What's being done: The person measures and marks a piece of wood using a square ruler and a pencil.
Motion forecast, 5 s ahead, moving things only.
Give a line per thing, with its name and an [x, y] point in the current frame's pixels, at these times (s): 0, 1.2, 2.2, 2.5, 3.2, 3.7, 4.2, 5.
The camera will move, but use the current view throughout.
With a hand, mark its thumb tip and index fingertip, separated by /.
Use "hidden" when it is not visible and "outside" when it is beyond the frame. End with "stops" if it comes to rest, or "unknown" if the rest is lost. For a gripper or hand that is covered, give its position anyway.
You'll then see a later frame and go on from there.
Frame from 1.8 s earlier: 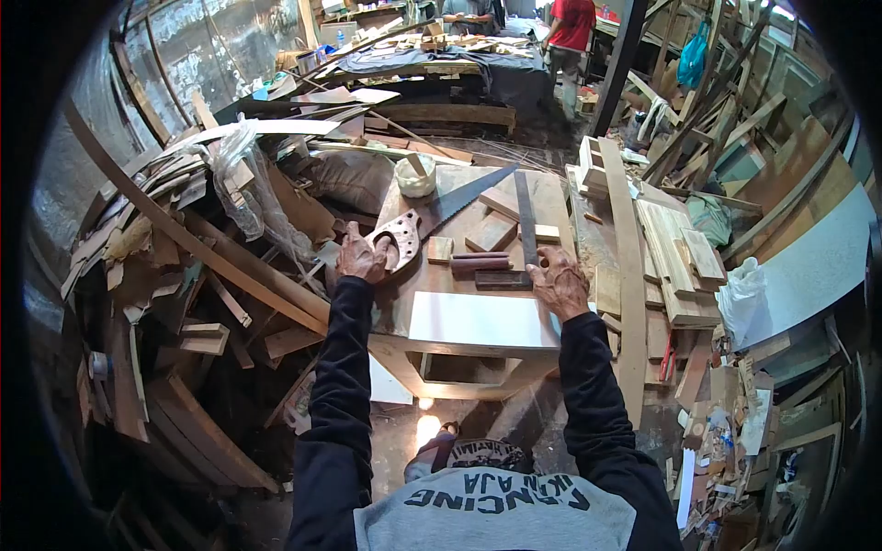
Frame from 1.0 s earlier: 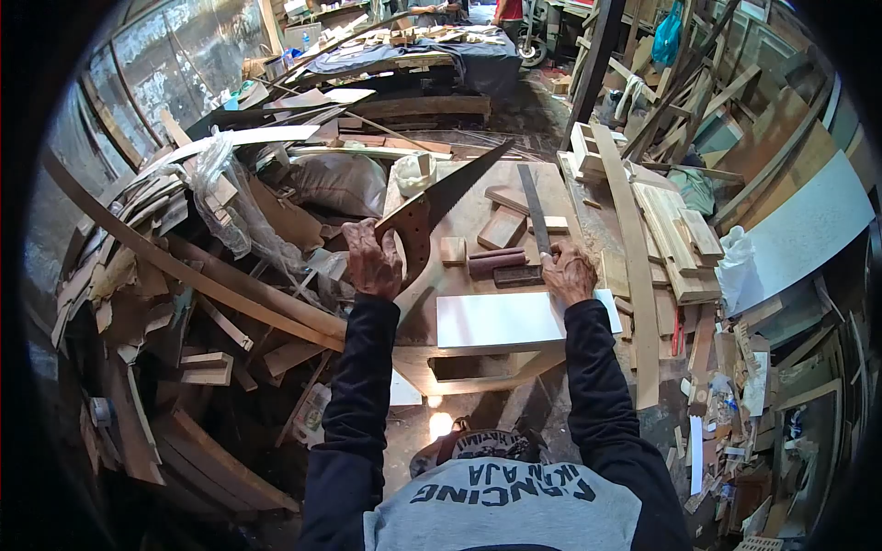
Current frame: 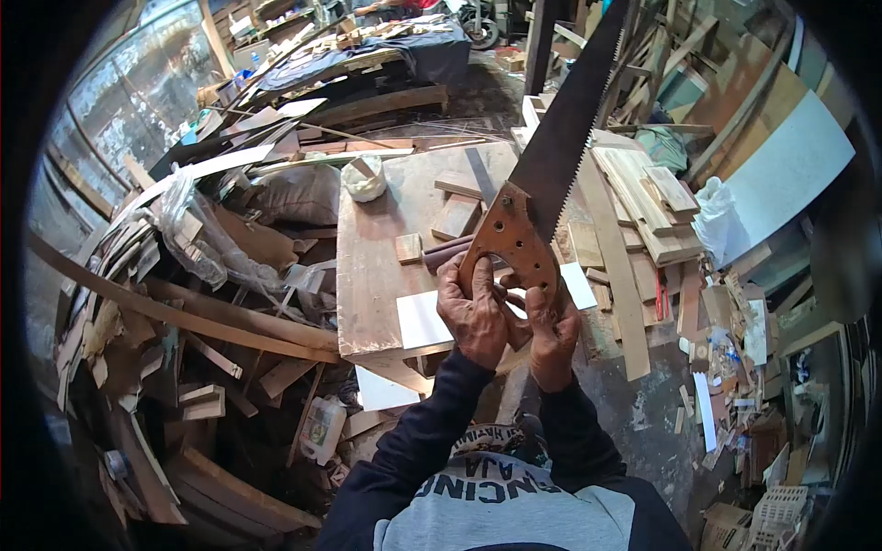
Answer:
hand saw with wooden handle: [544, 179] [674, 230] [583, 240] [482, 236] [426, 235] [440, 235] stops
metal try square with dark handle: [485, 186] [499, 215] [460, 193] [442, 236] [452, 242] [476, 253] [451, 286] [525, 261]
left hand: [482, 260]/[483, 253] [496, 264]/[501, 252] [484, 263]/[486, 233] [455, 324]/[460, 289] [450, 327]/[466, 297] [475, 334]/[490, 302] [471, 377]/[475, 344] [532, 342]/[542, 317]
right hand: [538, 287]/[525, 271] [684, 285]/[665, 281] [603, 287]/[590, 287] [515, 271]/[503, 282] [463, 275]/[475, 272] [510, 302]/[517, 278] [467, 340]/[469, 283] [537, 328]/[542, 279]

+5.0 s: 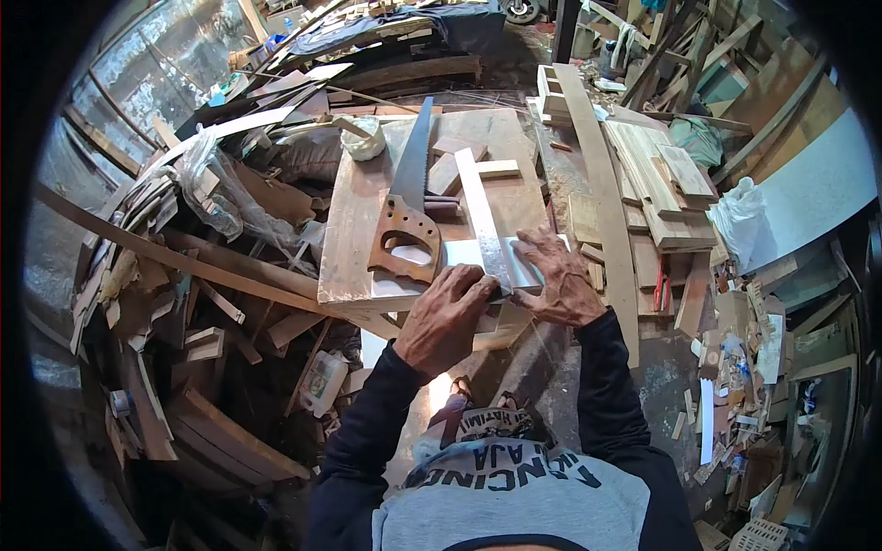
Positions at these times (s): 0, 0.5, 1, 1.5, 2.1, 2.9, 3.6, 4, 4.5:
hand saw with wooden handle: [409, 190] [409, 190] [403, 185] [391, 177] stops
metal try square with dark handle: [482, 220] [465, 224] [472, 213] [461, 198] [511, 222] [498, 236] [473, 238] stops
left hand: [484, 306]/[496, 281] [469, 321]/[485, 293] [470, 335]/[490, 296] [454, 305]/[471, 269] [497, 292]/[512, 269] [482, 303]/[492, 258] [455, 308]/[450, 272] [463, 312]/[454, 276] [469, 312]/[468, 259]
right hand: [506, 296]/[519, 246] [473, 287]/[465, 238] [406, 290]/[408, 249] [413, 263]/[413, 215] [585, 289]/[588, 271] [492, 290]/[479, 312] [479, 286]/[468, 311] [487, 290]/[477, 311] [477, 286]/[468, 306]

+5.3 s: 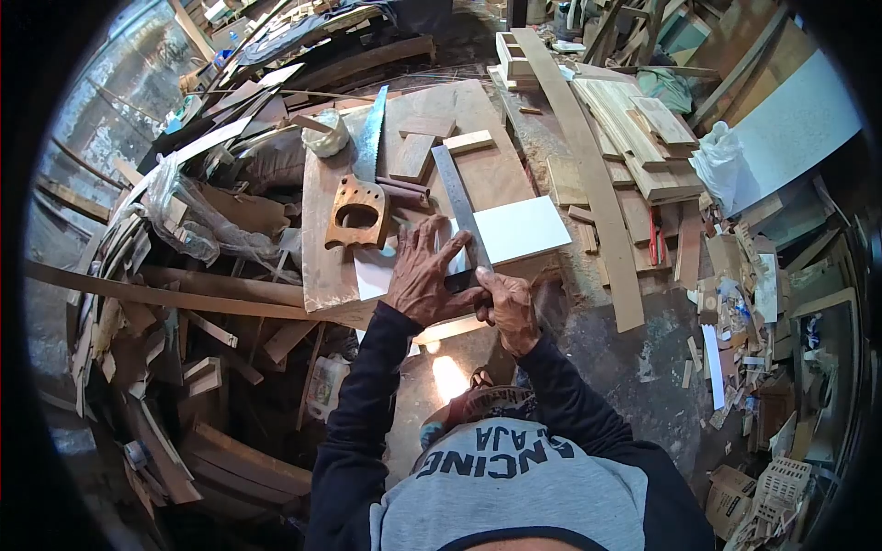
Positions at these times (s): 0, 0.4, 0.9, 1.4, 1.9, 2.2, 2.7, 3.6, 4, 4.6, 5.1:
metal try square with dark handle: [463, 214] [464, 213] [465, 213] [468, 214] [469, 216] [474, 215] [474, 219] [479, 238] stops
left hand: [476, 291]/[467, 232] [478, 293]/[467, 230] [481, 296]/[467, 229] [488, 298]/[473, 233] [489, 298]/[476, 234] [485, 277]/[463, 228] [469, 256]/[461, 227] [475, 264]/[473, 227] stops
right hand: [481, 270]/[472, 294] [481, 270]/[471, 294] [482, 267]/[468, 294] [488, 272]/[477, 295] [495, 273]/[487, 295] [491, 273]/[480, 297] [485, 281]/[475, 302] [478, 303]/[468, 331] [472, 302]/[465, 331] [469, 306]/[464, 333] [528, 288]/[515, 312]

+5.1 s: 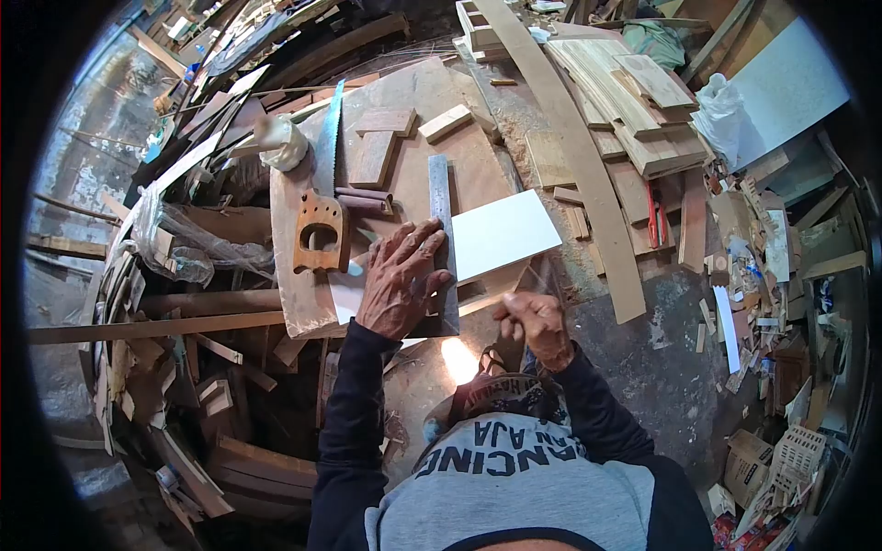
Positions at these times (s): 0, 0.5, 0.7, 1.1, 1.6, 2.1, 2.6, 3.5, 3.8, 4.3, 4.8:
right hand: [507, 295]/[497, 320] [440, 331]/[448, 357] [442, 331]/[446, 354] [446, 330]/[450, 353] [455, 328]/[452, 350] [456, 329]/[462, 354] [460, 326]/[465, 354] [460, 327]/[465, 353] [461, 328]/[466, 355] [473, 325]/[474, 351] [484, 322]/[480, 347]

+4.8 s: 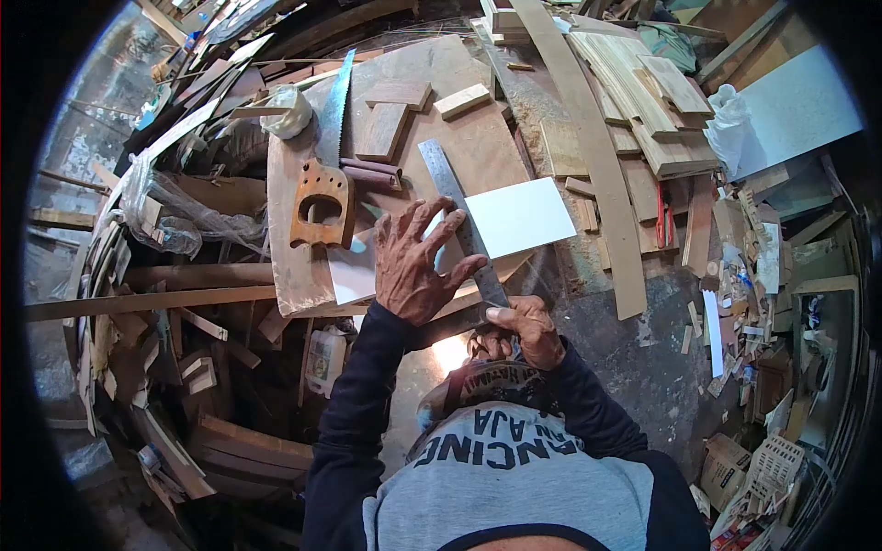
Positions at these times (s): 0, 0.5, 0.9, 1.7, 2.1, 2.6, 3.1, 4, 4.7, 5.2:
metal try square with dark handle: [464, 226] [465, 227] [464, 228] [465, 226] [465, 227] [466, 228] [467, 228] [466, 228] [556, 204] [552, 212]
left hand: [477, 262]/[461, 214] [477, 265]/[463, 218] [476, 266]/[463, 217] [476, 267]/[464, 218] [476, 267]/[464, 217] [475, 266]/[464, 218] [475, 266]/[462, 218] [474, 266]/[463, 219] [462, 259]/[431, 195] [501, 273]/[479, 213]
right hand: [493, 310]/[486, 336] [480, 315]/[481, 342] [476, 316]/[478, 344] [473, 317]/[476, 346] [474, 322]/[463, 338] [470, 320]/[472, 345] [467, 323]/[469, 344] [458, 318]/[455, 318] [623, 277]/[586, 290] [638, 197]/[630, 227]

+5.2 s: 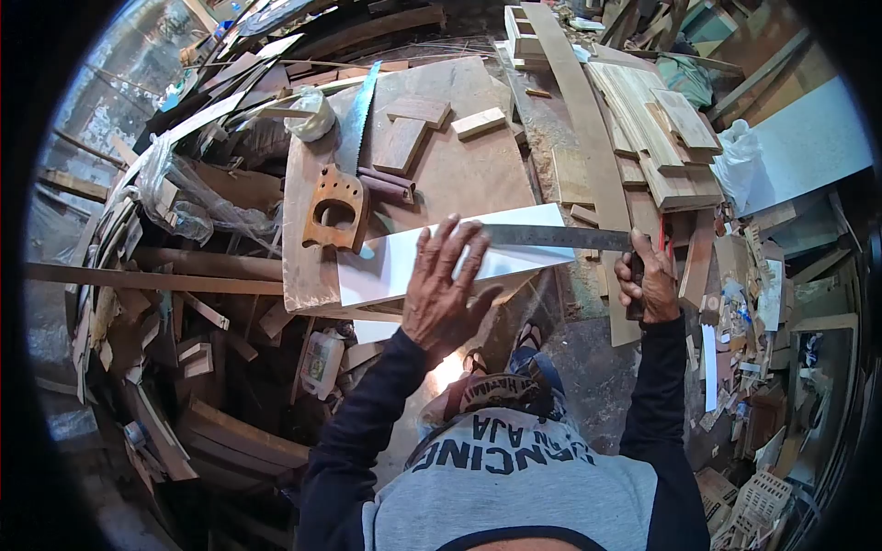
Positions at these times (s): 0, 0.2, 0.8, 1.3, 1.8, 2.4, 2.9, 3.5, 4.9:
metal try square with dark handle: [554, 237] [551, 225] [545, 218] stops
left hand: [500, 291]/[484, 232] [512, 302]/[503, 240] [532, 288]/[509, 232] [531, 286]/[514, 230] [529, 280]/[515, 226] [524, 279]/[515, 225] [531, 281]/[517, 226] [526, 283]/[519, 226] [532, 280]/[518, 225]
right hand: [638, 228]/[628, 256] [621, 215]/[620, 230] [607, 205]/[604, 206] [608, 201]/[602, 201] [608, 199]/[602, 202] [609, 203]/[611, 208] [610, 202]/[609, 205] [610, 200]/[609, 204] [616, 198]/[613, 207]

